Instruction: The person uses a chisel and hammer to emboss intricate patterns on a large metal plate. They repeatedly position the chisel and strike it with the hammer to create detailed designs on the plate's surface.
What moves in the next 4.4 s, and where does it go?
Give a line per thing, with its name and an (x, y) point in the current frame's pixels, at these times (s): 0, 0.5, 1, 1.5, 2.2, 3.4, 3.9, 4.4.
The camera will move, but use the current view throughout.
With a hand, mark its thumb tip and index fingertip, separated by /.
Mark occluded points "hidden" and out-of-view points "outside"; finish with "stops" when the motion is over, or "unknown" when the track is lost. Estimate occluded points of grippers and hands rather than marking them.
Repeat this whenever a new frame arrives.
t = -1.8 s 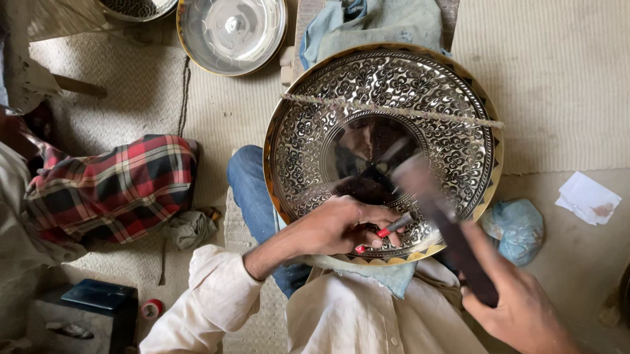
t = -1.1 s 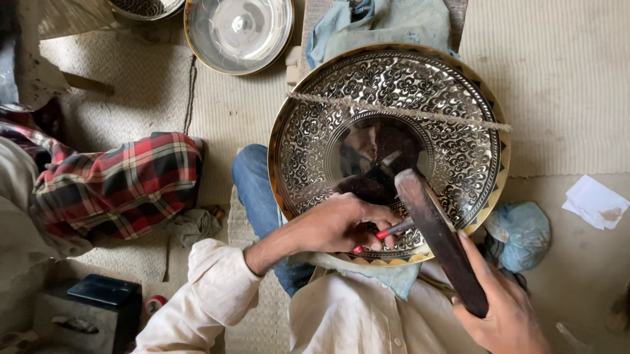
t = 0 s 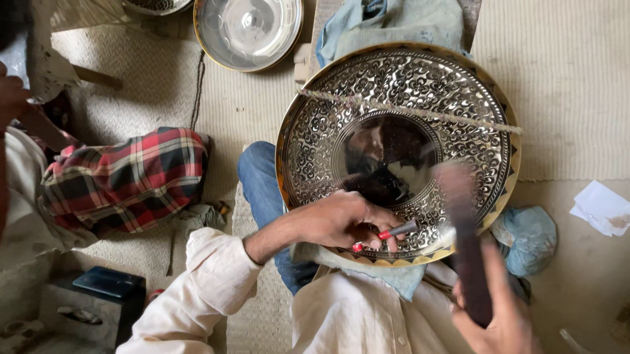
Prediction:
red-banded metal chisel: (392, 233) (387, 229) (385, 229) (382, 230) (380, 227) (377, 227) (375, 227) (372, 223)
dark wooden mallet stick: (467, 244) (445, 245) (445, 250) (464, 248) (462, 248) (466, 249) (432, 258) (430, 259)
left hand: (378, 248)/(399, 246) (363, 240)/(408, 214) (367, 237)/(407, 213) (370, 241)/(408, 218) (367, 243)/(400, 224) (358, 237)/(391, 229) (360, 236)/(393, 224) (357, 235)/(384, 231)
right hand: (450, 305)/(487, 236) (451, 307)/(486, 241) (442, 310)/(469, 245) (441, 309)/(482, 244) (437, 309)/(479, 250) (435, 307)/(479, 248) (429, 310)/(470, 248) (427, 314)/(456, 256)

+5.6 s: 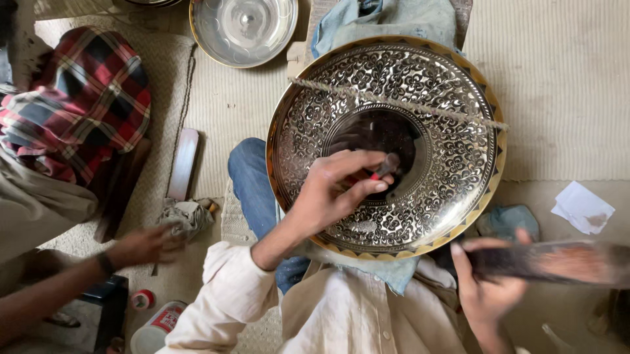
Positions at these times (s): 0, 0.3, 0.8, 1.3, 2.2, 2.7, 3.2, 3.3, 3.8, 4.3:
red-banded metal chisel: (381, 172) (385, 184) (385, 191) (385, 192) (383, 195) (382, 198) (381, 201) (380, 201) (382, 201) (378, 205)
dark wooden mallet stick: (544, 263) (528, 225) (576, 251) (477, 208) (487, 203) (490, 204) (479, 209) (492, 206) (476, 210) (514, 210)
left hand: (380, 184)/(386, 155) (387, 200)/(392, 162) (385, 202)/(396, 168) (378, 202)/(397, 172) (378, 205)/(398, 176) (380, 211)/(401, 181) (378, 215)/(401, 183) (378, 216)/(400, 185) (375, 214)/(403, 185) (371, 216)/(401, 193)
right hand: (455, 251)/(499, 232) (459, 249)/(493, 228) (504, 260)/(596, 233) (500, 247)/(520, 198) (510, 245)/(518, 189) (501, 244)/(528, 192) (503, 243)/(514, 193) (497, 245)/(522, 191) (499, 252)/(508, 201) (487, 263)/(518, 206)

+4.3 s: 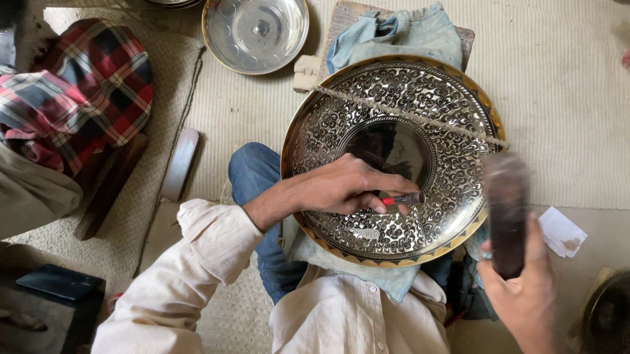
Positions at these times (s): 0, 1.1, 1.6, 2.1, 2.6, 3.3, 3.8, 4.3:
dark wooden mallet stick: (507, 214) (461, 233) (511, 238) (457, 238) (509, 247) (456, 241) (492, 254) (468, 253)
left hand: (387, 211)/(420, 189) (373, 206)/(419, 195) (378, 209)/(418, 196) (376, 212)/(413, 199) (371, 215)/(411, 204) (372, 211)/(415, 202) (366, 212)/(410, 204) (365, 208)/(406, 204)
right hand: (481, 263)/(512, 210) (471, 273)/(499, 232) (470, 275)/(517, 230) (467, 275)/(509, 235) (464, 279)/(510, 236) (461, 279)/(502, 238) (463, 281)/(507, 244) (463, 280)/(510, 243)

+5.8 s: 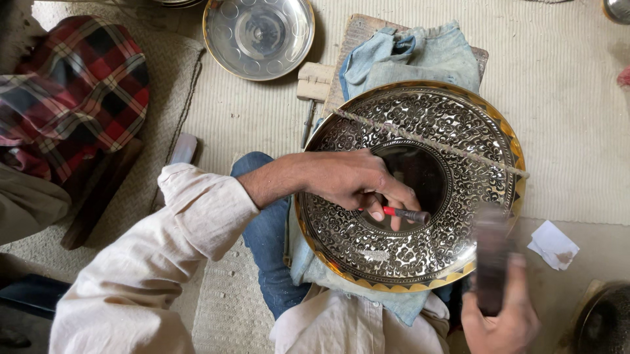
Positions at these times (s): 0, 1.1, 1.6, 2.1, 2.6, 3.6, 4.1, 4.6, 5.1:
red-banded metal chisel: (397, 212) (299, 90) (295, 136) (287, 214) (279, 175) (430, 253) (435, 234) (437, 230) (437, 228)
dark wooden mallet stick: (491, 260) (457, 293) (463, 315) (463, 315) (463, 315) (498, 282) (574, 265) (554, 210) (537, 189)
left hand: (379, 218)/(425, 219) (293, 112)/(304, 88) (296, 142)/(282, 150) (300, 211)/(294, 215) (286, 176)/(270, 189) (440, 267)/(435, 233) (447, 251)/(434, 210) (446, 244)/(436, 205) (446, 242)/(437, 204)
right hand: (469, 292)/(532, 253) (454, 287)/(459, 277) (467, 260)/(466, 247) (510, 193)/(509, 198) (491, 231)/(484, 234) (484, 289)/(493, 272) (515, 308)/(537, 277) (531, 266)/(550, 203) (536, 248)/(536, 172)

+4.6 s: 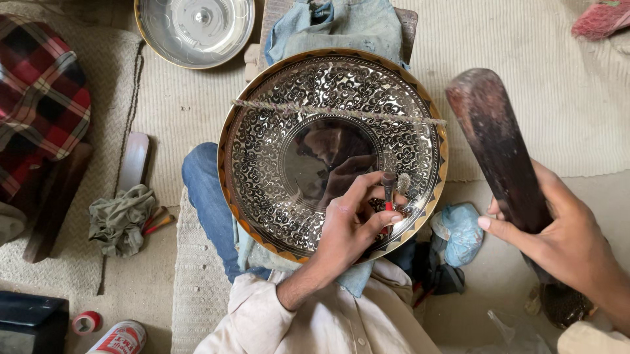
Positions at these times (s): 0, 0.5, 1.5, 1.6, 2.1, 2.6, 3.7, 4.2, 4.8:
red-banded metal chisel: (389, 201) (388, 199) (387, 203) (386, 201) (386, 207) (386, 209) (387, 213) (387, 212) (383, 217)
dark wooden mallet stick: (507, 167) (485, 148) (454, 177) (467, 148) (440, 187) (453, 174) (459, 179) (462, 175) (459, 179)
left hand: (398, 214)/(387, 175) (397, 212)/(388, 175) (393, 216)/(386, 180) (394, 215)/(388, 179) (394, 216)/(386, 181) (391, 223)/(387, 187) (389, 226)/(390, 191) (385, 226)/(391, 191) (383, 229)/(390, 195)
right hand: (488, 226)/(505, 160) (491, 208)/(485, 131) (498, 216)/(465, 152) (492, 213)/(467, 142) (499, 222)/(466, 165) (486, 223)/(463, 152) (481, 230)/(473, 154) (479, 235)/(463, 167) (475, 239)/(473, 164)

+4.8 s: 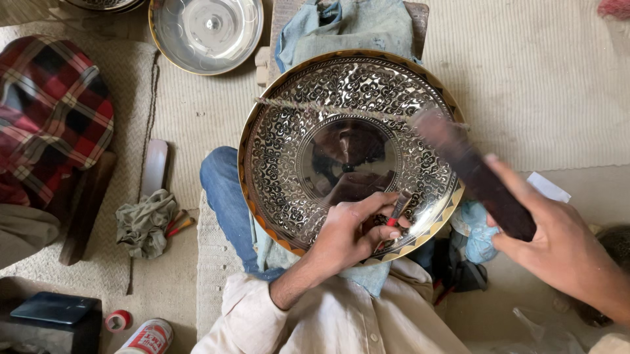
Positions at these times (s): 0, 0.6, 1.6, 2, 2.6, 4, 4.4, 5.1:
red-banded metal chisel: (394, 217) (391, 219) (389, 220) (386, 218) (384, 222) (379, 221) (376, 225) (373, 223)
dark wooden mallet stick: (475, 175) (452, 198) (462, 193) (473, 199) (457, 201) (467, 210) (452, 211) (454, 218)
left hand: (395, 230)/(401, 194) (388, 230)/(401, 198) (390, 232)/(398, 200) (383, 231)/(396, 202) (375, 232)/(396, 204) (371, 234)/(393, 206) (362, 236)/(391, 209) (364, 237)/(386, 212)
right hand: (494, 237)/(491, 158) (491, 246)/(473, 177) (480, 252)/(465, 183) (478, 252)/(475, 176) (475, 255)/(474, 176) (461, 269)/(469, 197) (462, 268)/(473, 191) (452, 274)/(466, 199)

